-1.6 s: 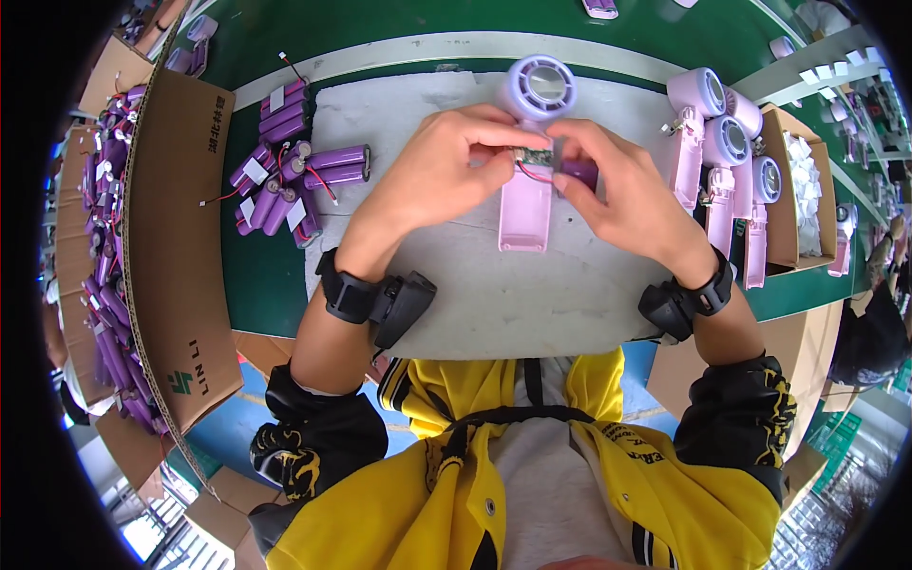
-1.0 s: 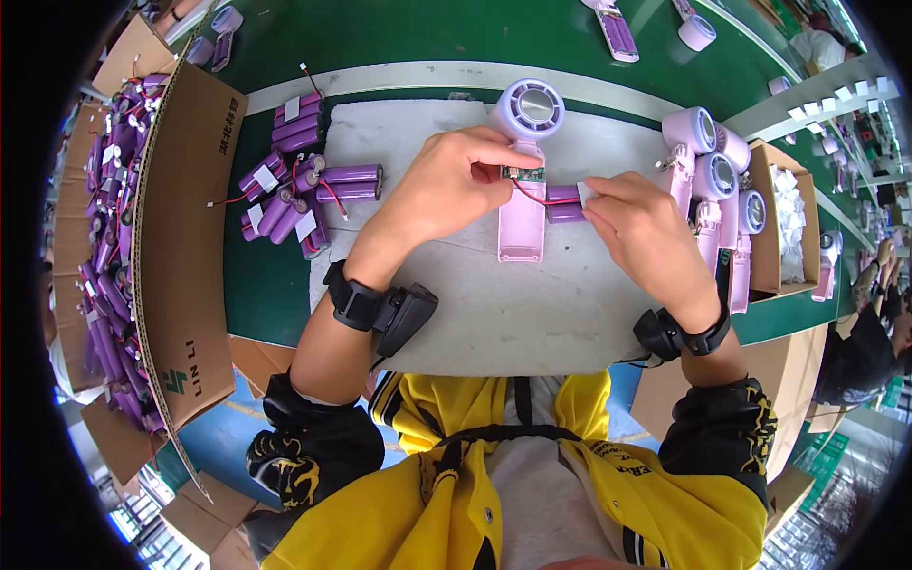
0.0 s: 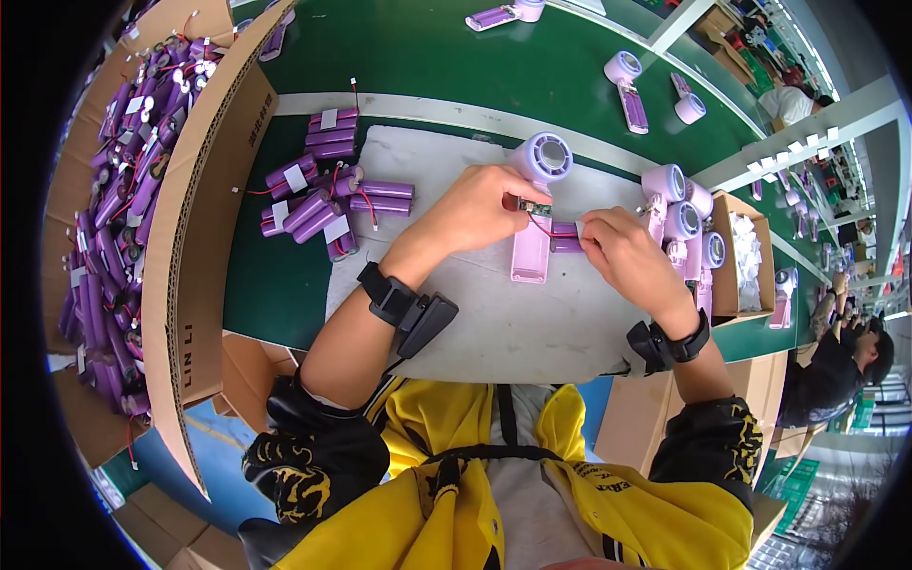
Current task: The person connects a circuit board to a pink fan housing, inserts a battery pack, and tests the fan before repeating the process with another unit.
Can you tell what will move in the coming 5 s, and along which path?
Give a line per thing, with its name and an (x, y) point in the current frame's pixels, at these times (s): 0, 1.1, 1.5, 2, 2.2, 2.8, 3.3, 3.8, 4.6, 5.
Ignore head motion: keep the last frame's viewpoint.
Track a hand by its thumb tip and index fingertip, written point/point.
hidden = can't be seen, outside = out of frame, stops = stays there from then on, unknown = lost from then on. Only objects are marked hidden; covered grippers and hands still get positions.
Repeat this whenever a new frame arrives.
pink fan housing: (536, 209) (525, 194) (522, 196) (527, 195) (530, 200) stops
purple battery pack: (573, 237) (569, 225) (568, 222) (566, 250) (570, 263) (580, 258) (554, 258) (540, 249) (538, 243) (534, 240)
green circuit board: (534, 207) (523, 193) (520, 194) (525, 194) (529, 200) (531, 204) (534, 203) (540, 205) (540, 203) (530, 202)
white adhesive backing paper: (580, 228) (690, 144) stops
left hand: (517, 218)/(548, 200) (510, 209)/(534, 187) (504, 208)/(529, 187) (514, 208)/(536, 183) (517, 217)/(537, 190) (520, 216)/(541, 191) (523, 214)/(536, 193) (523, 210)/(543, 190) (521, 207)/(543, 192) (521, 232)/(535, 197)
right hand: (586, 245)/(589, 234) (588, 248)/(597, 221) (585, 245)/(590, 218) (563, 262)/(562, 235) (572, 255)/(554, 250) (585, 313)/(553, 217) (556, 302)/(548, 221) (540, 293)/(539, 229) (539, 281)/(554, 250) (529, 281)/(554, 245)

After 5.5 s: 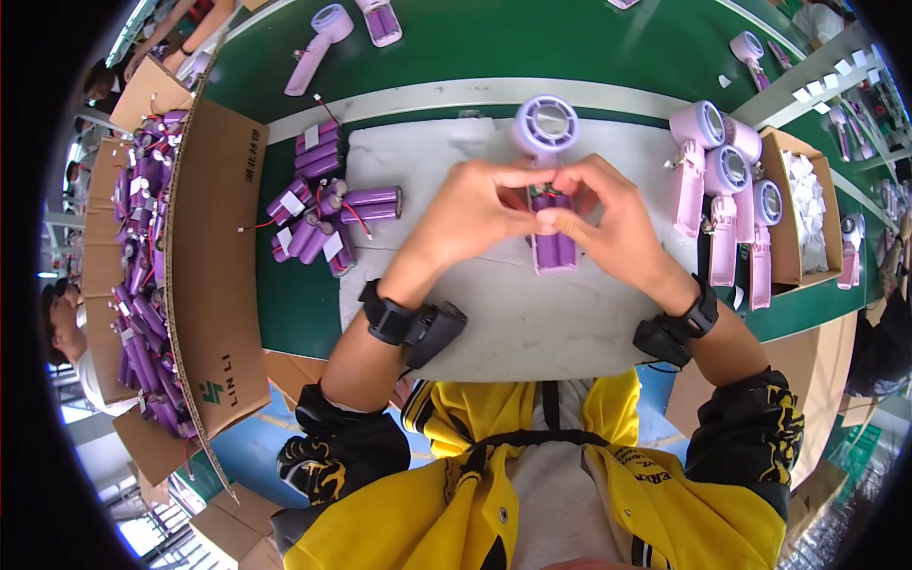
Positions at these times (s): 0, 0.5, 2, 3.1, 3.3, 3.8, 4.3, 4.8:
pink fan housing: (549, 185) (562, 189) (668, 30) stops
purple battery pack: (553, 234) (569, 243) (677, 47) stops
pink fan housing: (316, 50) (316, 50) (316, 50) (555, 179) (555, 199) (573, 194) (554, 201) (555, 201)
purple battery pack: (370, 204) (370, 204) (543, 195) (571, 173) (571, 191) (590, 229) (589, 226) (589, 243)
green circuit board: hidden hidden hidden hidden (508, 196) (533, 209) (544, 208) (547, 217)
left hand: (545, 228)/(553, 174) (563, 232)/(572, 180) (509, 219)/(519, 134) (533, 238)/(503, 226) (524, 208)/(504, 184) (543, 230)/(543, 205) (542, 227)/(550, 207) (528, 227)/(547, 216)
right hand: (545, 229)/(557, 193) (570, 231)/(572, 205) (549, 173)/(521, 172) (536, 174)/(555, 169) (542, 188)/(560, 177) (566, 220)/(569, 203) (568, 218)/(572, 209) (572, 233)/(569, 218)

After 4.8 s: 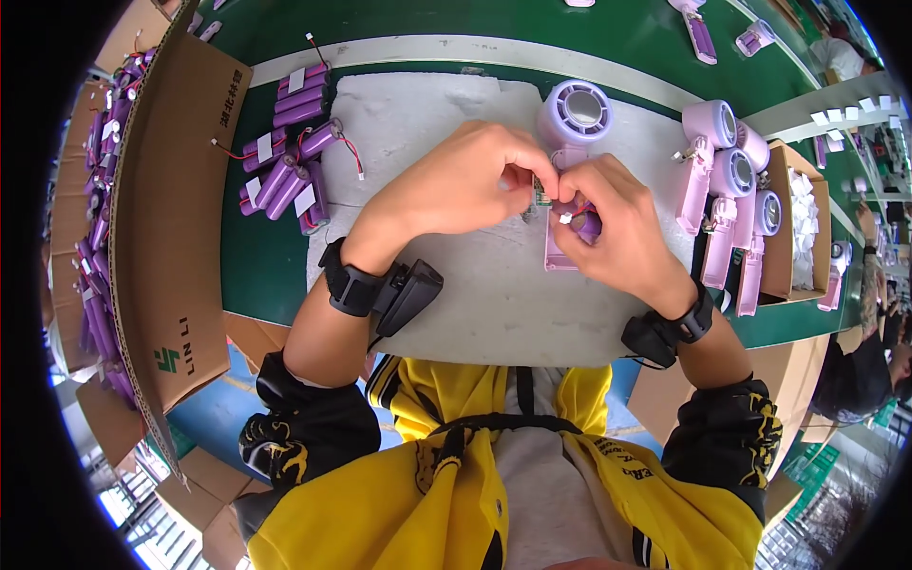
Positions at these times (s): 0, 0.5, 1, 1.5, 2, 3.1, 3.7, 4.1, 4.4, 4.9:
purple battery pack: (586, 225) (585, 211) (584, 196) (593, 197) (601, 198) (602, 201) (592, 219) stops
green circuit board: (542, 192) (533, 176) (529, 193) (527, 192) (523, 175) (534, 161) (553, 161) (566, 165) (569, 164) (573, 166)
left hand: (519, 200)/(541, 191) (537, 203)/(548, 185) (563, 182)/(548, 191) (554, 175)/(549, 185) (538, 193)/(544, 184) (529, 193)/(536, 156) (535, 183)/(560, 150) (539, 175)/(560, 142) (540, 175)/(554, 153) (539, 177)/(557, 159)
right hand: (565, 212)/(565, 196) (584, 180)/(582, 174) (561, 187)/(566, 173) (562, 187)/(567, 178) (559, 189)/(561, 179) (562, 195)/(568, 187) (561, 185)/(566, 159) (563, 180)/(572, 144) stops

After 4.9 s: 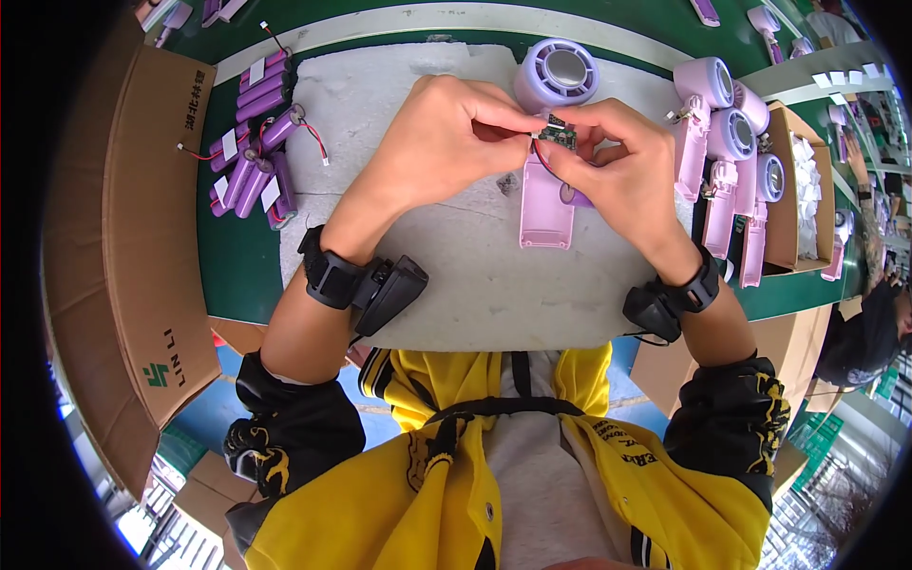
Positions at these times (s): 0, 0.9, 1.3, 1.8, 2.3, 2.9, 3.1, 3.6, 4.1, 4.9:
pink fan housing: (551, 148) (554, 148) (554, 147) (555, 149) (557, 146) (527, 121) (526, 119) (538, 121) stops
purple battery pack: (579, 192) (579, 192) (579, 192) (579, 192) (579, 192) (579, 192) (584, 161) (587, 161) (592, 160) (597, 163)
green circuit board: (557, 134) (547, 144) (548, 146) (547, 146) (552, 145) (527, 118) (528, 117) (537, 118) stops
white adhesive backing paper: hidden hidden hidden hidden hidden (597, 152) (592, 157) (597, 157) (601, 155) (707, 31)
left hand: (520, 147)/(539, 127) (523, 157)/(551, 121) (524, 155)/(549, 123) (528, 154)/(552, 121) (528, 146)/(559, 130) (507, 131)/(543, 104) (509, 134)/(545, 106) (520, 135)/(553, 106) (532, 133)/(561, 104) (526, 131)/(554, 104)
right hand: (549, 147)/(557, 117) (566, 149)/(571, 131) (569, 155)/(573, 135) (571, 155)/(573, 136) (572, 143)/(581, 129) (583, 162)/(589, 120) (602, 172)/(608, 152) (604, 176)/(609, 165) (615, 174)/(617, 162) (690, 104)/(690, 76)

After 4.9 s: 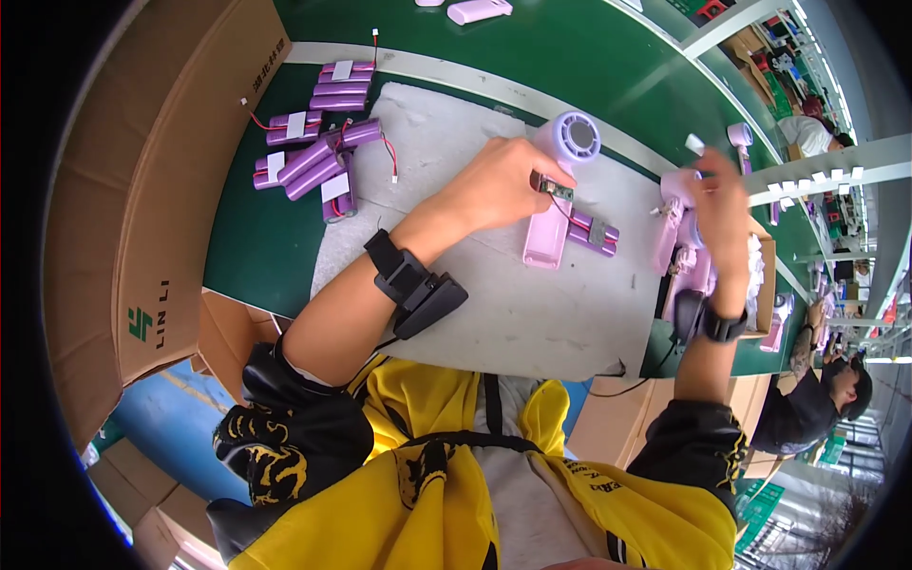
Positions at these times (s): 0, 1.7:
purple battery pack: (593, 234) (550, 242)
right hand: (668, 198)/(672, 176) (550, 285)/(558, 211)

